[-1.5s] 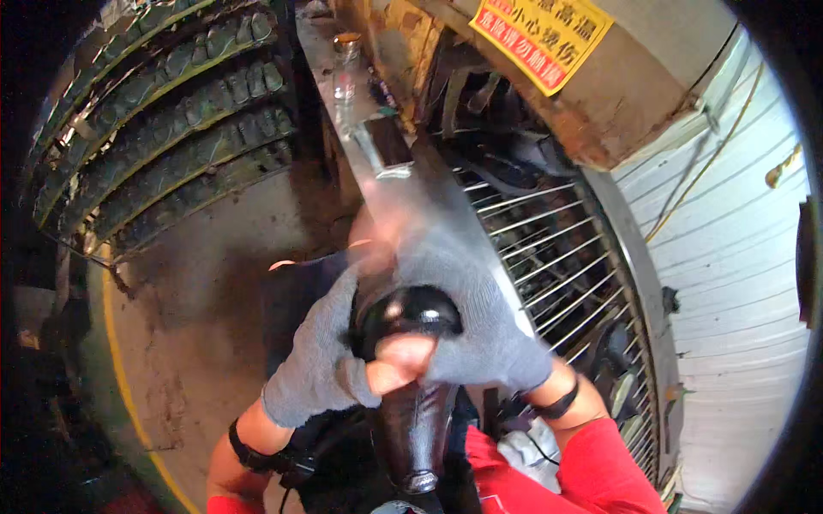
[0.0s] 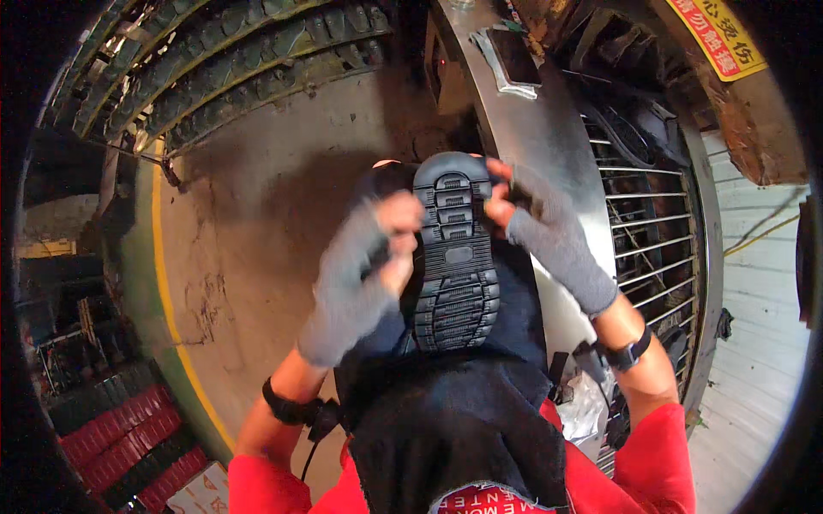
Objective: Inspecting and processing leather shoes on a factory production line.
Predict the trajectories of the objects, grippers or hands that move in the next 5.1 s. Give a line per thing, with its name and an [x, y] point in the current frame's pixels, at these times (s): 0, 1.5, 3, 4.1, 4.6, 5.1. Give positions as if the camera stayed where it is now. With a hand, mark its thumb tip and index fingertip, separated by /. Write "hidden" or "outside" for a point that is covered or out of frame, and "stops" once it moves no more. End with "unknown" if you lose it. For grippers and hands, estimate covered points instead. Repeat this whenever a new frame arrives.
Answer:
black leather shoe with sole: [454, 257] [471, 185] [464, 367] [513, 326] [669, 326] [690, 346]
left hand: [419, 259]/[419, 211] [429, 227]/[424, 175] [408, 341]/[415, 235] [534, 237]/[529, 194] [469, 266]/[469, 245] [466, 258]/[463, 242]
right hand: [493, 203]/[490, 167] [465, 231]/[458, 168] [451, 362]/[488, 184] [552, 272]/[510, 266] [675, 325]/[669, 319] [620, 197]/[627, 189]

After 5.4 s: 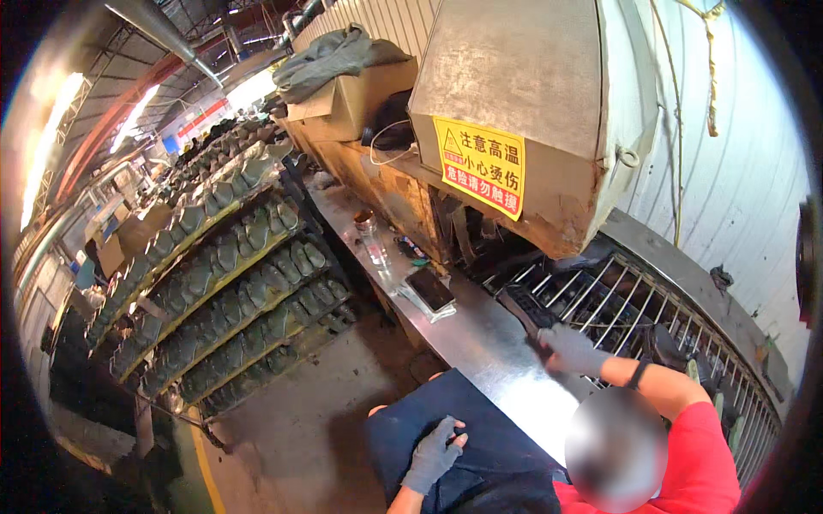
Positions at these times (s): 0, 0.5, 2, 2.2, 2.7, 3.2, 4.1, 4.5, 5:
black rubber sole: [531, 316] [426, 382] [452, 426] [458, 424] [427, 457] [427, 457] [383, 431] [385, 428] [393, 403]
black leather shoe upper on last: [558, 246] [558, 246] [558, 246] [596, 278] [546, 368] [465, 427] [456, 431] [458, 435] [413, 456]
left hand: [464, 437]/[457, 427] [448, 415]/[438, 393] [446, 450]/[447, 435] [450, 445]/[451, 430] [454, 383]/[440, 362] [394, 386]/[417, 364] [353, 385]/[391, 359] [365, 385]/[405, 361] [377, 457]/[340, 396]
right hand: [547, 359]/[548, 343] [479, 338]/[465, 330] [618, 306]/[622, 280] [604, 305]/[610, 292] [585, 398]/[572, 381] [490, 417]/[473, 433] [470, 408]/[448, 428] [473, 407]/[452, 434] [432, 434]/[449, 456]

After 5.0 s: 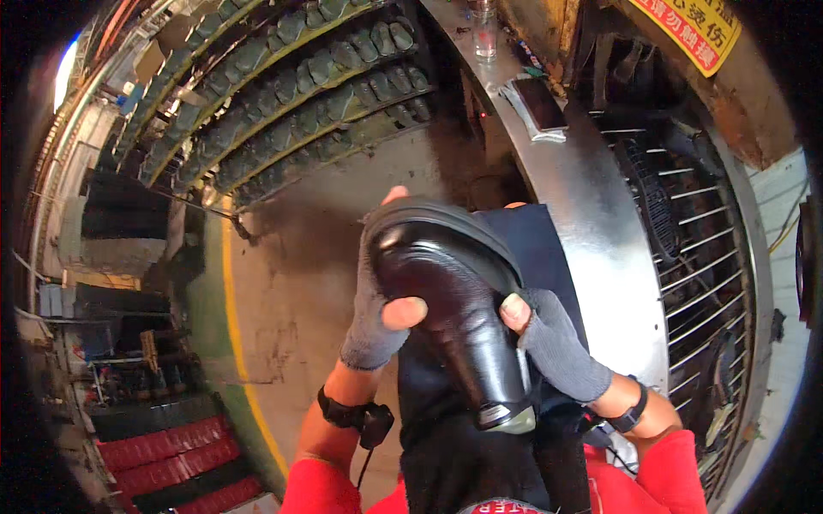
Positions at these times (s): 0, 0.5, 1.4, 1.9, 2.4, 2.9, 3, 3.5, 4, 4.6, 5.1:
black rubber sole: [469, 231] [479, 278] [480, 196] [516, 290] [487, 291] [499, 301] [516, 351] [511, 295] [501, 286] [497, 284] [505, 340]
black leather shoe upper on last: [457, 315] [455, 350] [545, 260] [570, 311] [509, 283] [495, 243] [489, 259] [488, 213] [484, 220] [551, 297] [543, 346]
left hand: [417, 320]/[389, 195] [400, 326]/[426, 238] [549, 239]/[459, 158] [559, 354]/[486, 256] [467, 347]/[504, 344] [506, 303]/[482, 244] [505, 365]/[501, 299] [497, 282]/[478, 241] [495, 301]/[474, 221] [502, 263]/[462, 158] [526, 256]/[518, 218]
right hand: [501, 299]/[499, 334] [518, 340]/[515, 294] [578, 395]/[584, 253] [624, 341]/[590, 303] [527, 265]/[522, 230] [520, 282]/[513, 245] [543, 347]/[529, 295] [519, 278]/[523, 246] [515, 263]/[496, 219] [613, 297]/[558, 285] [577, 309]/[555, 310]

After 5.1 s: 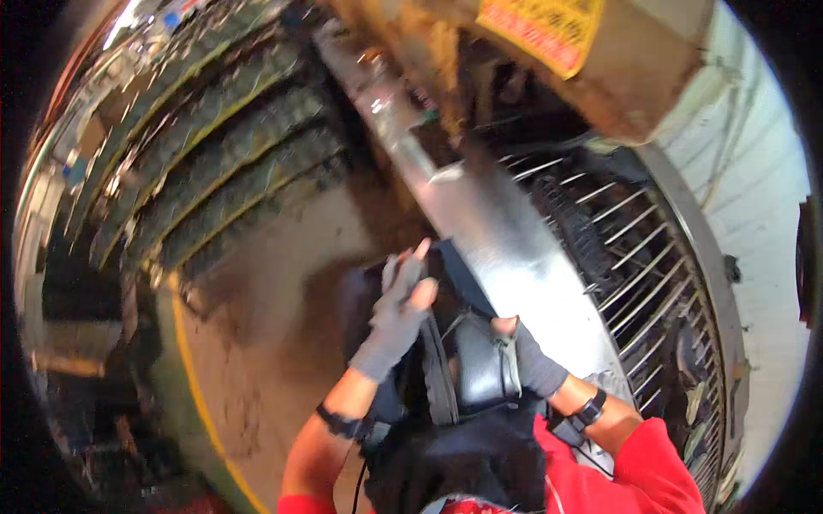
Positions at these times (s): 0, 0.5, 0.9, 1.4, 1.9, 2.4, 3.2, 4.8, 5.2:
black rubber sole: [435, 360] [657, 333] hidden hidden hidden hidden hidden hidden hidden
black leather shoe upper on last: [476, 357] [675, 338] hidden hidden hidden hidden hidden hidden hidden
black rubber sole: [574, 231] [574, 231] [574, 231] [583, 237] [445, 308] [437, 320] [443, 315] [431, 335] [361, 305]
black leather shoe upper on last: [617, 163] [617, 163] [617, 163] [617, 163] [617, 163] [617, 163] [631, 220] [499, 301] [426, 335]
black rubber sole: [544, 128] [544, 128] hidden hidden hidden [560, 192] [578, 234] stops
left hand: [438, 282]/[427, 251] [439, 326]/[442, 308] [402, 281]/[421, 277] [417, 295]/[433, 295] [435, 307]/[445, 293] [424, 318]/[430, 311] [422, 318]/[427, 310] [432, 255]/[423, 231] [318, 238]/[377, 212]
right hand: [503, 318]/[483, 323] [667, 326]/[676, 311] [566, 215]/[586, 186] [572, 241]/[591, 208] [504, 257]/[489, 213] [556, 223]/[561, 213] [637, 246]/[635, 224] [531, 283]/[501, 292] [465, 308]/[428, 320]

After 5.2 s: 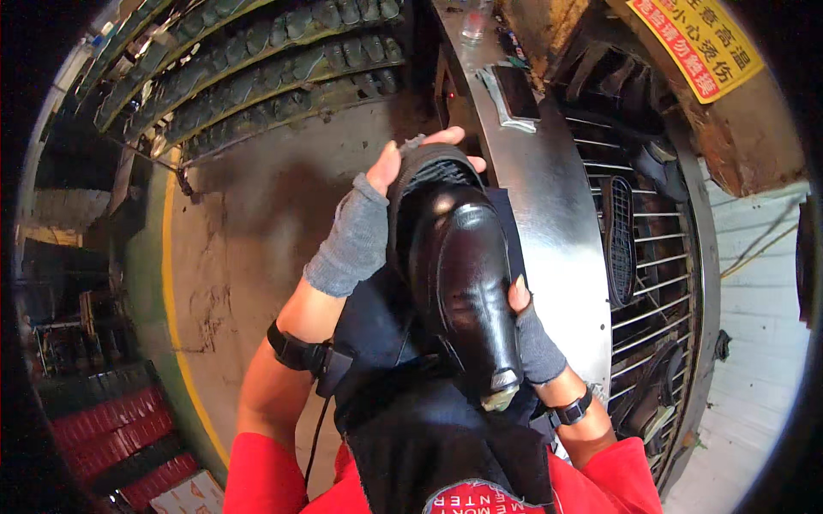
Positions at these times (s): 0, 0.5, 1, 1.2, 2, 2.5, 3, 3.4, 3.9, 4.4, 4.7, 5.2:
black rubber sole: [414, 231] [415, 240] [430, 193] [389, 235] [531, 218] [450, 154] [475, 265] [540, 299] [443, 275] [456, 321] [455, 246] [452, 246]
black leather shoe upper on last: [465, 289] [469, 290] [436, 288] [384, 321] [535, 327] [508, 229] [530, 300] [544, 369] [493, 293] [450, 234] [453, 196] [453, 193]
left hand: [387, 135]/[457, 134] [405, 146]/[478, 150] [425, 321]/[392, 156] [302, 318]/[313, 176] [533, 325]/[525, 214] [508, 214]/[438, 122] [493, 343]/[451, 261] [476, 323]/[490, 250] [437, 221]/[425, 179] [434, 340]/[447, 302] [446, 259]/[435, 211] [440, 262]/[433, 199]
right hand: [518, 273]/[461, 272] [529, 277]/[462, 287] [468, 291]/[448, 308] [443, 302]/[468, 335] [549, 246]/[585, 133] [486, 361]/[534, 239] [577, 306]/[550, 290] [524, 317]/[515, 275] [462, 209]/[459, 197] [481, 354]/[480, 311] [473, 255]/[479, 226] [465, 236]/[455, 197]

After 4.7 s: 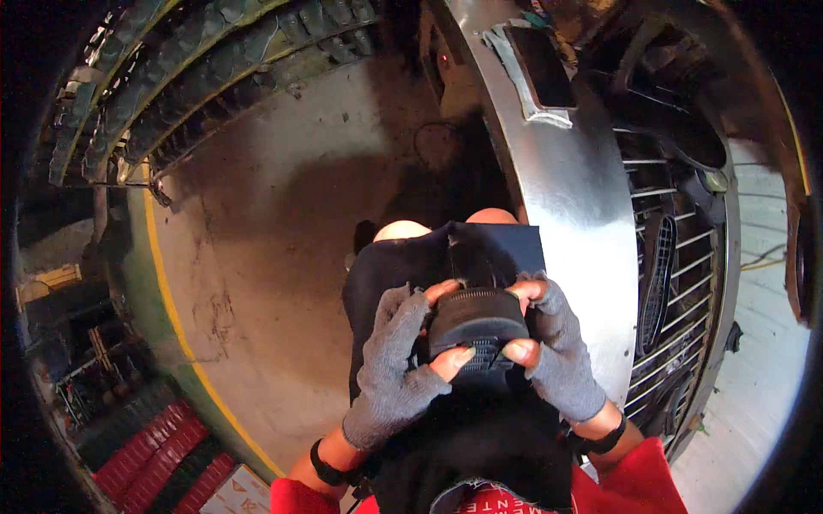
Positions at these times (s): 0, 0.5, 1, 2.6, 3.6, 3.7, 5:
black rubber sole: [478, 334] [475, 337] [507, 303] hidden hidden hidden hidden
black leather shoe upper on last: [473, 263] [472, 271] [576, 332] hidden hidden hidden hidden
black rubber sole: [656, 283] [656, 283] [656, 283] [460, 303] [459, 302] [457, 302] [450, 312]
black leather shoe upper on last: [705, 193] [705, 193] [705, 193] [705, 193] [705, 193] [705, 193] [550, 346]
black rubber sole: [669, 126] hidden hidden [678, 172] [654, 236] stops
left hand: [467, 349]/[449, 283] [461, 358]/[445, 257] [584, 469]/[636, 453] [473, 326]/[476, 305] [480, 319]/[483, 300] [478, 319]/[482, 300] [487, 240]/[472, 206]
right hand: [501, 349]/[507, 296] [493, 337]/[475, 256] [653, 362]/[604, 334] [656, 220]/[668, 220] [691, 315]/[703, 297] [693, 307]/[711, 291] [601, 366]/[547, 348]

